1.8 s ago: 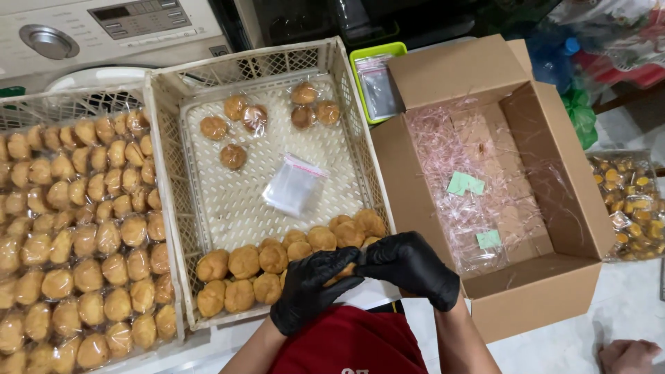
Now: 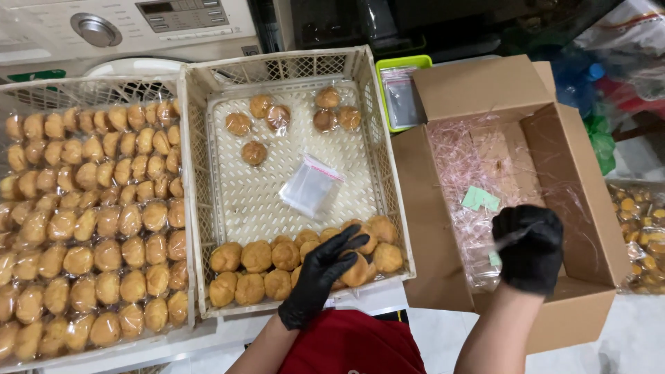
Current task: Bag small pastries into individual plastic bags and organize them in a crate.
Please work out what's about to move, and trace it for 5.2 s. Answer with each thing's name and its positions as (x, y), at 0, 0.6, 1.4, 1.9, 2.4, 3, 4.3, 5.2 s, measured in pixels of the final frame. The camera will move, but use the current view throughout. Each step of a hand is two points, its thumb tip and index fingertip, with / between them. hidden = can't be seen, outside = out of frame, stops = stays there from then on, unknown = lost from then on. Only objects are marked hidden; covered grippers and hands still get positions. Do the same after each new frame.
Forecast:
golden pastry in clear bag: (354, 269) (347, 257) (287, 169) (229, 101) stops
round golden pastry: (381, 229) (381, 229) (381, 229) (381, 229) (381, 229) (387, 235) (359, 252) (347, 267)
small clear plastic bag: hidden hidden hidden hidden (312, 184) (332, 247) (344, 258) (347, 267)
left hand: (356, 259)/(358, 227) (338, 237)/(354, 226) (272, 164)/(284, 159) (301, 185)/(291, 172) (299, 194)/(304, 186) (333, 244)/(336, 224) (356, 272)/(351, 239) (361, 274)/(357, 251)
right hand: (510, 212)/(511, 227) (403, 258)/(406, 258) (395, 235)/(385, 226) (402, 235)/(401, 223) (383, 268)/(387, 237) (383, 244)/(393, 214) (371, 264)/(366, 245) (367, 273)/(361, 265)

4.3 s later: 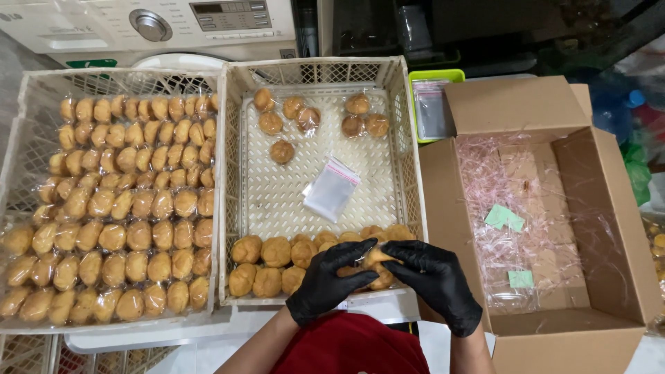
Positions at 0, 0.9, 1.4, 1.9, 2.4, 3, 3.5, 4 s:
round golden pastry: (378, 257) (365, 270) (369, 278) (372, 287) (371, 290) (364, 276) stops
small clear plastic bag: (364, 261) (364, 271) (368, 270) (371, 282) (368, 295) (362, 282) stops
left hand: (374, 276)/(373, 242) (380, 278)/(378, 254) (376, 271)/(378, 245) (382, 275)/(385, 250) (379, 273)/(388, 254) (366, 256)/(376, 239) (359, 259)/(375, 241) (360, 252)/(376, 239)
right hand: (390, 270)/(387, 250) (384, 278)/(379, 270) (380, 253)/(383, 245) (395, 259)/(396, 250) (471, 265)/(468, 249) (551, 254)/(548, 236) (526, 248)/(533, 234) (534, 248)/(538, 256)

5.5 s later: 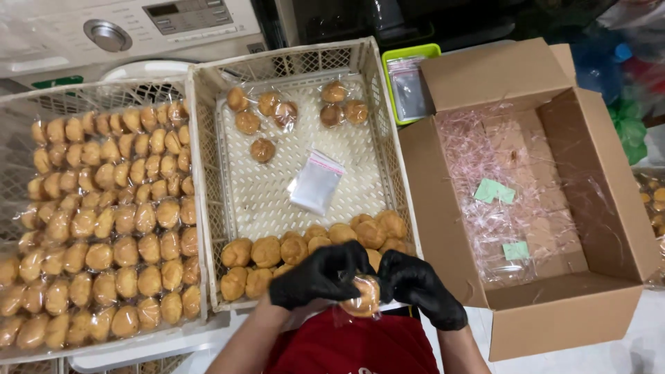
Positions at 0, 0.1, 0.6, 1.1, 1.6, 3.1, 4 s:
round golden pastry: (361, 296) (340, 254) (252, 81) (252, 81) (252, 81) (252, 81) (254, 74)
small clear plastic bag: (359, 300) (340, 256) (252, 81) (252, 81) (252, 81) (252, 81) (254, 74)
left hand: (355, 270)/(363, 242) (342, 250)/(347, 216) (348, 225)/(331, 195) (335, 233)/(268, 176) (288, 249)/(265, 210) (40, 252)/(25, 241) (46, 247)/(16, 238)
right hand: (400, 286)/(387, 297) (403, 280)/(398, 283) (476, 285)/(492, 280) (522, 285)/(517, 278) (557, 186)/(541, 209) (49, 213)/(23, 209) (253, 84)/(264, 62)

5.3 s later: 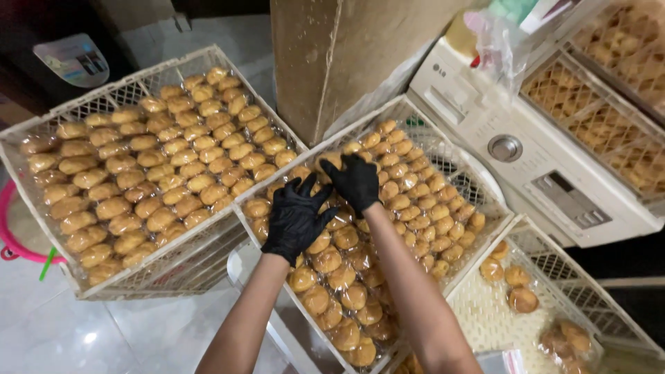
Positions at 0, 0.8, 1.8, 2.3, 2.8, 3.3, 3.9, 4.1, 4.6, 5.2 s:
golden pastry in clear bag: (516, 276) (516, 276) (516, 276) (516, 276) (516, 276) (516, 276) (521, 279) (539, 265) hidden hidden
browned pastry in clear bag: (523, 300) (523, 300) (523, 300) (524, 313) (448, 267) (438, 263) hidden hidden hidden hidden
left hand: (336, 207)/(331, 184) (304, 183)/(281, 163) (322, 198)/(315, 177) (320, 186)/(302, 177) stops
right hand: (320, 163)/(341, 157) (314, 168)/(321, 153) (422, 234)/(426, 217) (516, 312)/(536, 305) (444, 282)/(448, 256) (440, 274)/(438, 262) (506, 275)/(531, 277) (514, 261)/(544, 260) (421, 252)/(423, 240) (483, 270)/(504, 272)

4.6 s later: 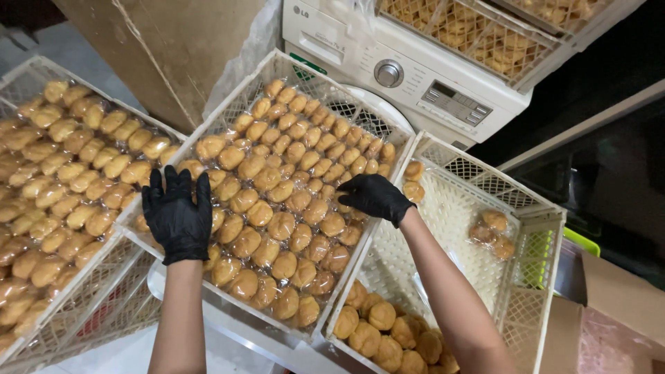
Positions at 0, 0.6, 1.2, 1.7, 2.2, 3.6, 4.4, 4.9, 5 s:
golden pastry in clear bag: (412, 191) (415, 192) (338, 173) hidden hidden hidden hidden hidden hidden
brownish pastry in clear bag: (494, 220) (494, 220) (494, 220) (494, 220) (494, 220) (494, 220) (491, 223) (370, 220) (329, 232)
dark brown pastry in clear bag: (481, 234) (481, 234) (481, 234) (481, 234) (481, 234) (481, 234) (414, 232) (355, 230) (311, 244)
golden pastry in clear bag: (503, 248) (503, 248) (503, 248) (503, 248) (503, 248) (503, 248) (428, 240) (372, 234) (327, 241)
right hand: (335, 201)/(336, 188) (403, 194)/(424, 189) (328, 183)/(333, 159) (327, 189)/(328, 176) (413, 167)/(424, 162) (308, 186)/(308, 160) (475, 238)/(495, 212) (367, 250)/(363, 204) (323, 262)/(316, 222)

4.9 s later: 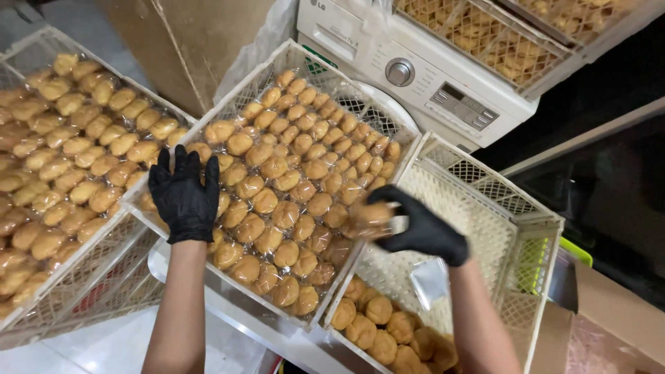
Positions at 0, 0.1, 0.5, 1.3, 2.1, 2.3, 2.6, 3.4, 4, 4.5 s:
brownish pastry in clear bag: (374, 213) (333, 222) (307, 157) hidden hidden hidden hidden hidden hidden hidden
dark brown pastry in clear bag: (357, 223) (312, 234) (303, 249) (303, 249) (303, 249) (303, 249) (303, 249) (300, 189) hidden hidden
golden pastry in clear bag: (374, 228) (329, 232) (308, 216) (308, 216) (312, 210) (302, 147) hidden hidden hidden hidden
right hand: (369, 243)/(367, 198) (324, 252)/(320, 212) (307, 169)/(304, 141) (299, 179)/(292, 165) (309, 219)/(307, 193) (296, 147)/(300, 130) (291, 150)/(288, 138) (291, 197)/(292, 187) (267, 150)/(255, 130) (300, 134)/(307, 110)

